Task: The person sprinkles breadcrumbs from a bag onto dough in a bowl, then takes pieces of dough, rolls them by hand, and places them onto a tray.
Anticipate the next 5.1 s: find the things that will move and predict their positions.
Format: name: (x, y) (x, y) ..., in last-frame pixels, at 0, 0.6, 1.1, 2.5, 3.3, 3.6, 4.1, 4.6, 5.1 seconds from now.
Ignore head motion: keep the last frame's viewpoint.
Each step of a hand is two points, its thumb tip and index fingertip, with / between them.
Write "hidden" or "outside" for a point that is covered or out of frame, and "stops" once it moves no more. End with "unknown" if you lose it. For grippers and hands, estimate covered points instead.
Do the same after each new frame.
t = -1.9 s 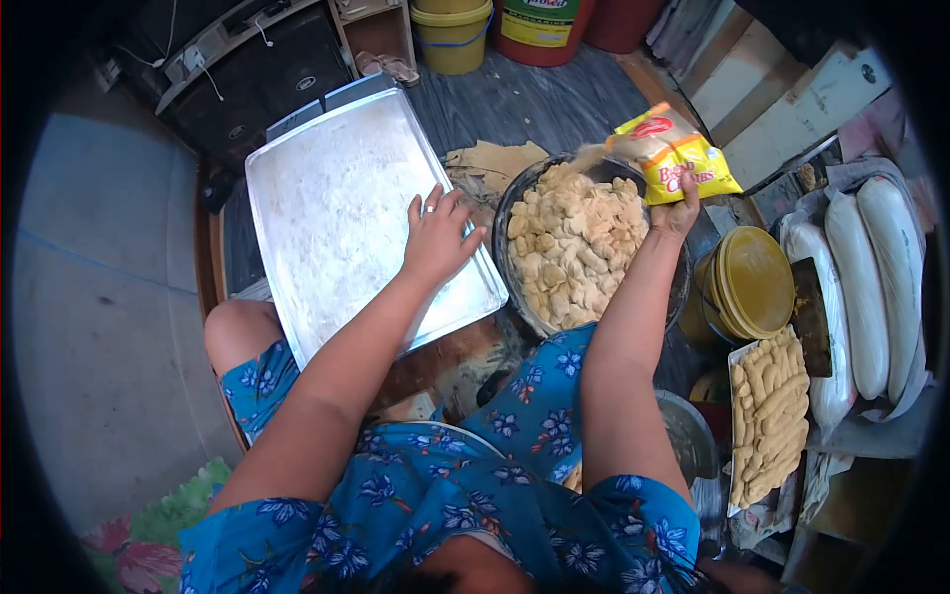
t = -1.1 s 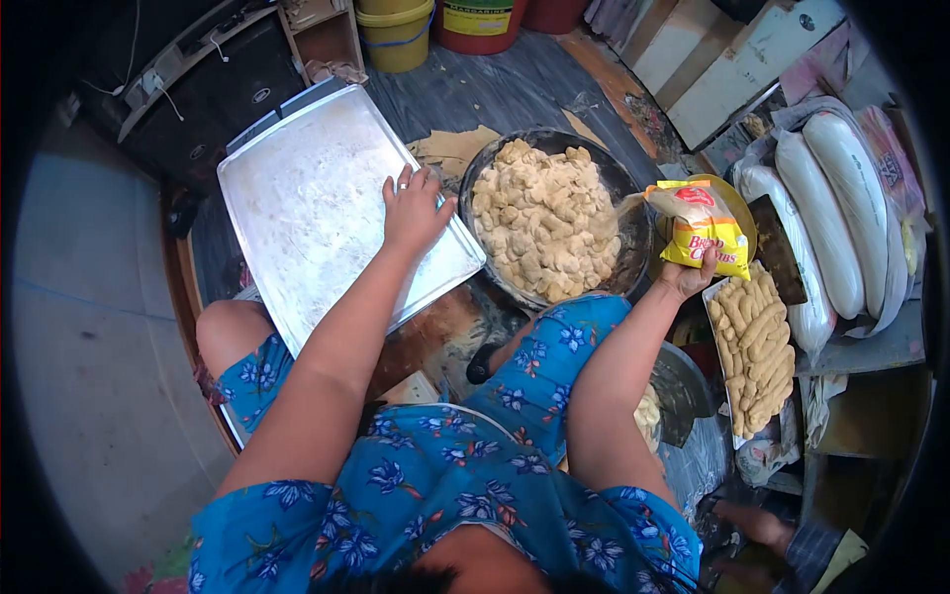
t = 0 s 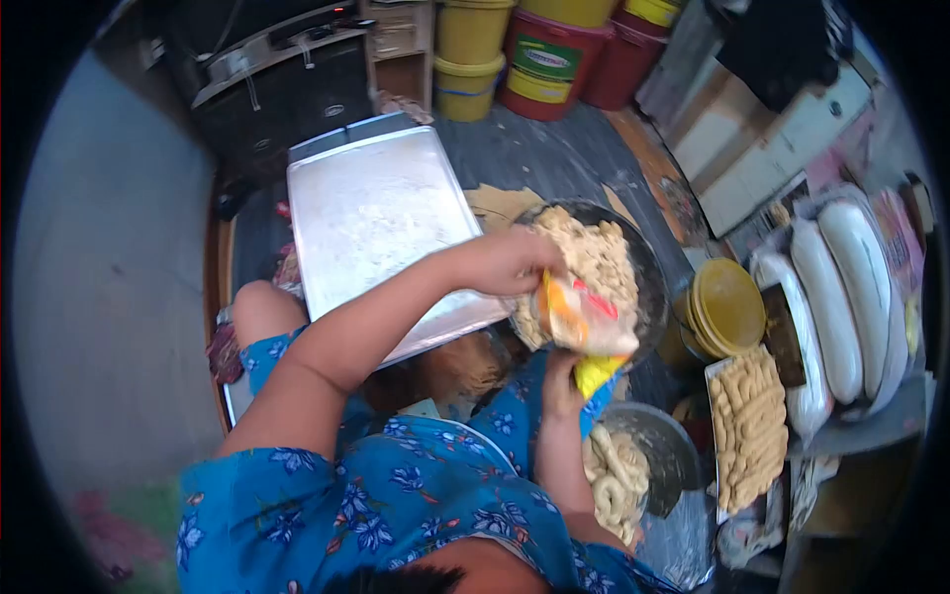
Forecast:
yellow breadcrumb bag: (589, 330) (404, 335) (161, 358) (218, 279) (234, 283) (241, 284) (241, 284) hidden hidden
left hand: (536, 282)/(562, 278) (300, 348)/(289, 336) (93, 332)/(97, 333) (196, 278)/(200, 280) (364, 172)/(375, 157) (555, 244)/(562, 231) (573, 270)/(577, 263) (560, 269)/(563, 262) (557, 268)/(557, 260)
right hand: (614, 346)/(600, 316) (399, 329)/(366, 309) (212, 353)/(196, 383) (224, 342)/(220, 349) (433, 273)/(426, 245) (635, 261)/(635, 255) (553, 316)/(569, 293) (581, 333)/(600, 323) (578, 286)/(587, 284)

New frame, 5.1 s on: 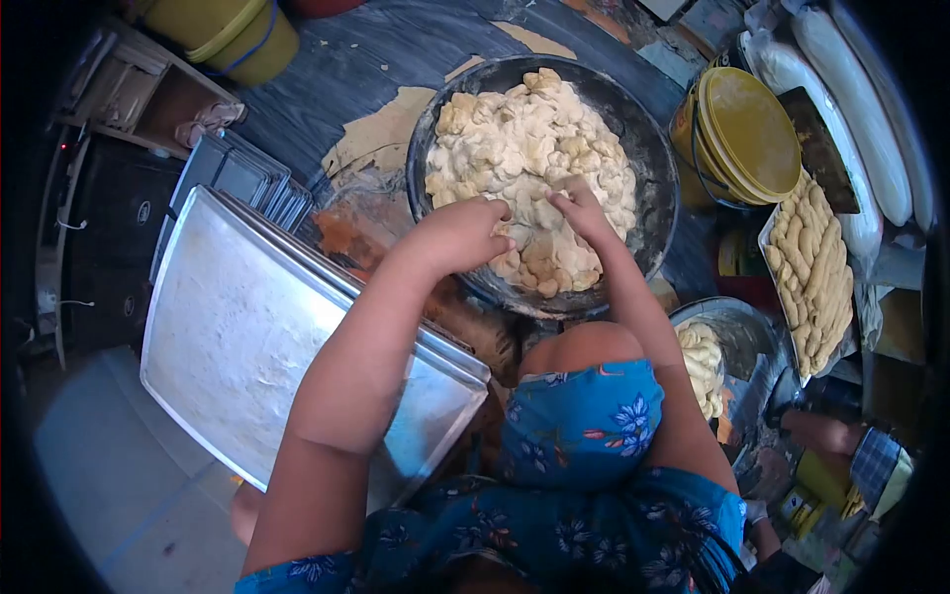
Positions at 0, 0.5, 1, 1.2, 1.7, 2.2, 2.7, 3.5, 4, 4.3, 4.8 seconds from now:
left hand: (512, 245)/(503, 217) (510, 250)/(501, 224) (513, 251)/(504, 224) (512, 249)/(502, 221) (539, 250)/(531, 171) (520, 195)/(505, 172) (525, 195)/(512, 174) (524, 242)/(512, 203) (548, 225)/(560, 182) (524, 234)/(531, 183) (523, 255)/(524, 214)
right hand: (548, 202)/(557, 186) (540, 201)/(539, 176) (536, 216)/(544, 177) (526, 245)/(531, 199) (574, 212)/(543, 189) (530, 211)/(546, 154) (551, 212)/(567, 159) (530, 234)/(528, 222) (611, 154)/(604, 153) (575, 207)/(607, 187) (565, 164)/(586, 133)

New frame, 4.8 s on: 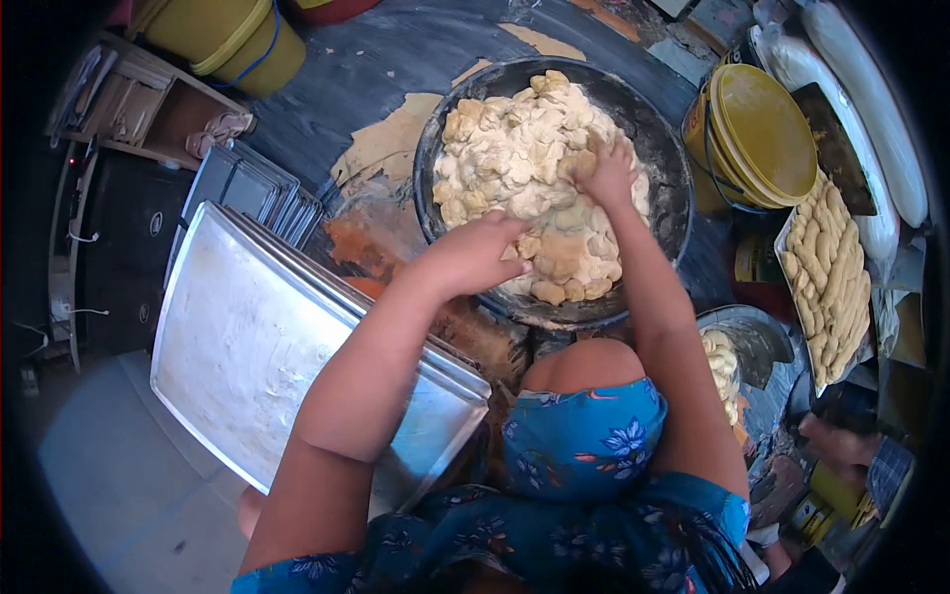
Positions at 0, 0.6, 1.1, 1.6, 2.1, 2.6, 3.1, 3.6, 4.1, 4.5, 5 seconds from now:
left hand: (526, 270)/(528, 226) (521, 275)/(526, 236) (522, 275)/(525, 236) (523, 274)/(524, 236) (522, 273)/(523, 235) (522, 274)/(523, 235) (520, 273)/(521, 234) (551, 256)/(539, 208) (535, 255)/(521, 216) (532, 259)/(519, 223) (528, 261)/(519, 225)
right hand: (574, 170)/(595, 138) (583, 214)/(598, 185) (551, 258)/(547, 241) (541, 260)/(548, 238) (601, 183)/(591, 178) (607, 209)/(594, 192) (556, 256)/(552, 224) (580, 227)/(564, 175) (550, 224)/(568, 191) (584, 239)/(600, 211) (544, 271)/(543, 251)

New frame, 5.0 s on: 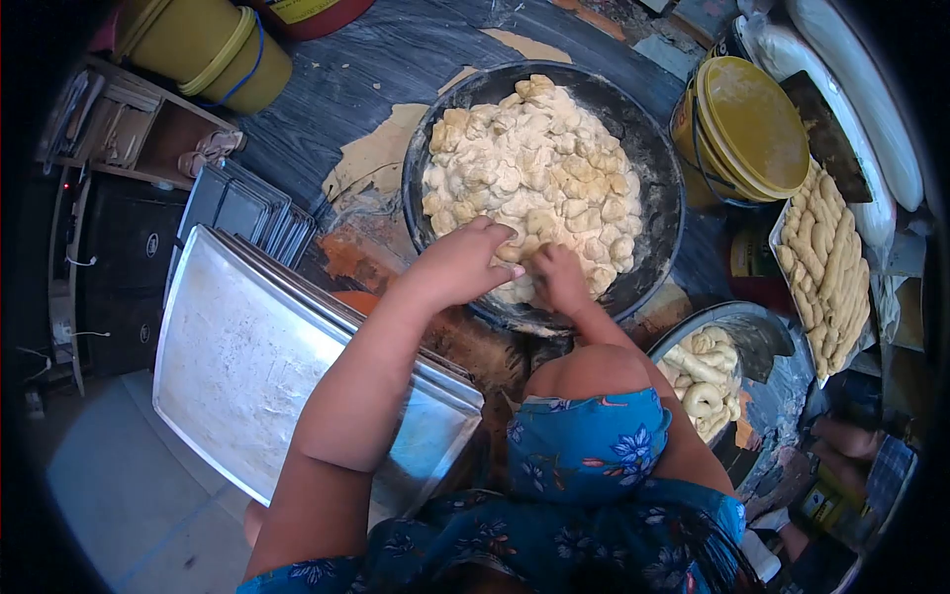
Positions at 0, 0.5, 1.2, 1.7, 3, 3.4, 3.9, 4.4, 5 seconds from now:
right hand: (536, 278)/(535, 258) (538, 277)/(545, 260) (552, 240)/(550, 214) (556, 256)/(552, 238) (555, 295)/(560, 268) (569, 248)/(599, 231) (582, 245)/(621, 231) (599, 224)/(628, 215) (577, 238)/(603, 223)

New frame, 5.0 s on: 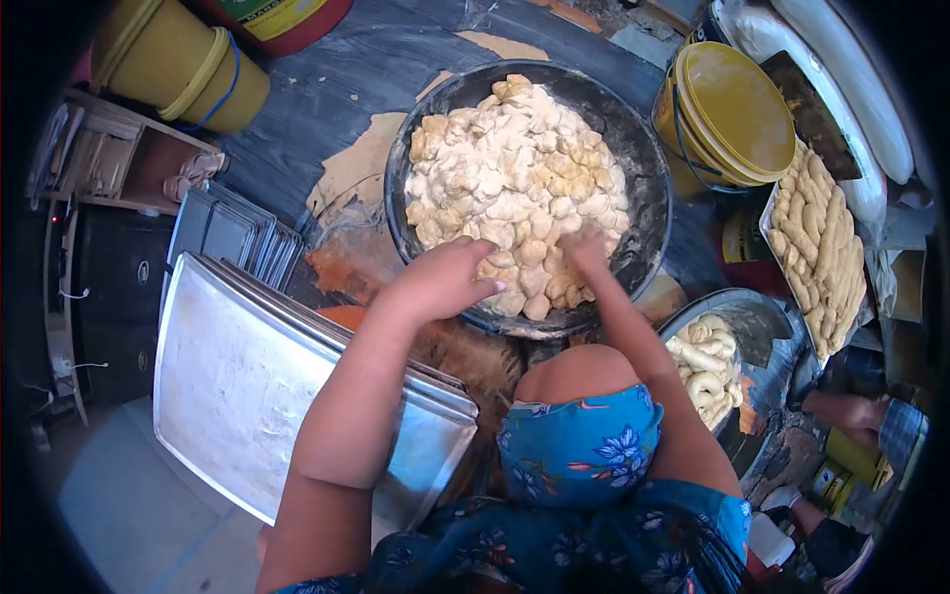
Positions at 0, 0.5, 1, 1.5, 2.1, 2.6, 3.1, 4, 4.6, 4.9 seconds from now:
right hand: (564, 237)/(590, 220) (544, 250)/(568, 224) (546, 258)/(566, 237) (540, 255)/(558, 231) (526, 293)/(538, 251) (591, 235)/(593, 237) (514, 273)/(539, 232) (546, 261)/(565, 232) (499, 310)/(495, 269) (523, 310)/(523, 272)

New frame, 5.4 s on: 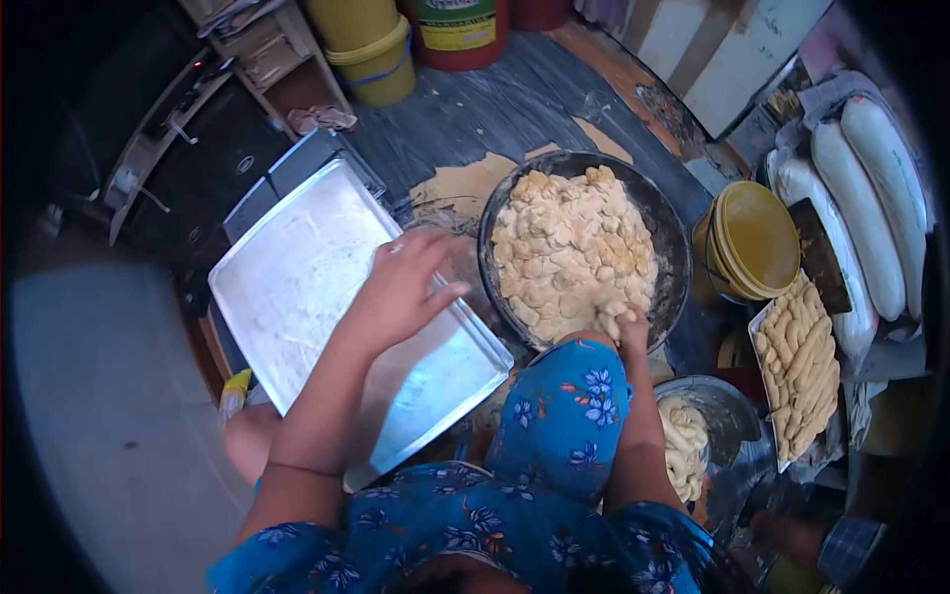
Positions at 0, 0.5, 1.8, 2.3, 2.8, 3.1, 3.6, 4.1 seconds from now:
silver metal baking tray: (353, 319) (353, 319) (339, 315) (337, 320) (337, 329) (349, 326) (375, 313) (375, 313)
handful of dough pieces: (609, 309) (572, 223) (347, 359) stops
left hand: (464, 291)/(456, 243) (331, 330)/(308, 303) (284, 369)/(258, 361) (280, 373)/(258, 355) (287, 304)/(264, 283) (288, 308)/(265, 286) (435, 287)/(433, 240) (576, 285)/(576, 267)
right hand: (615, 316)/(621, 304) (556, 272)/(583, 221) (410, 280)/(427, 260) (419, 275)/(427, 257) (410, 280)/(431, 256) (412, 287)/(429, 248) (623, 266)/(638, 257) (590, 327)/(604, 304)

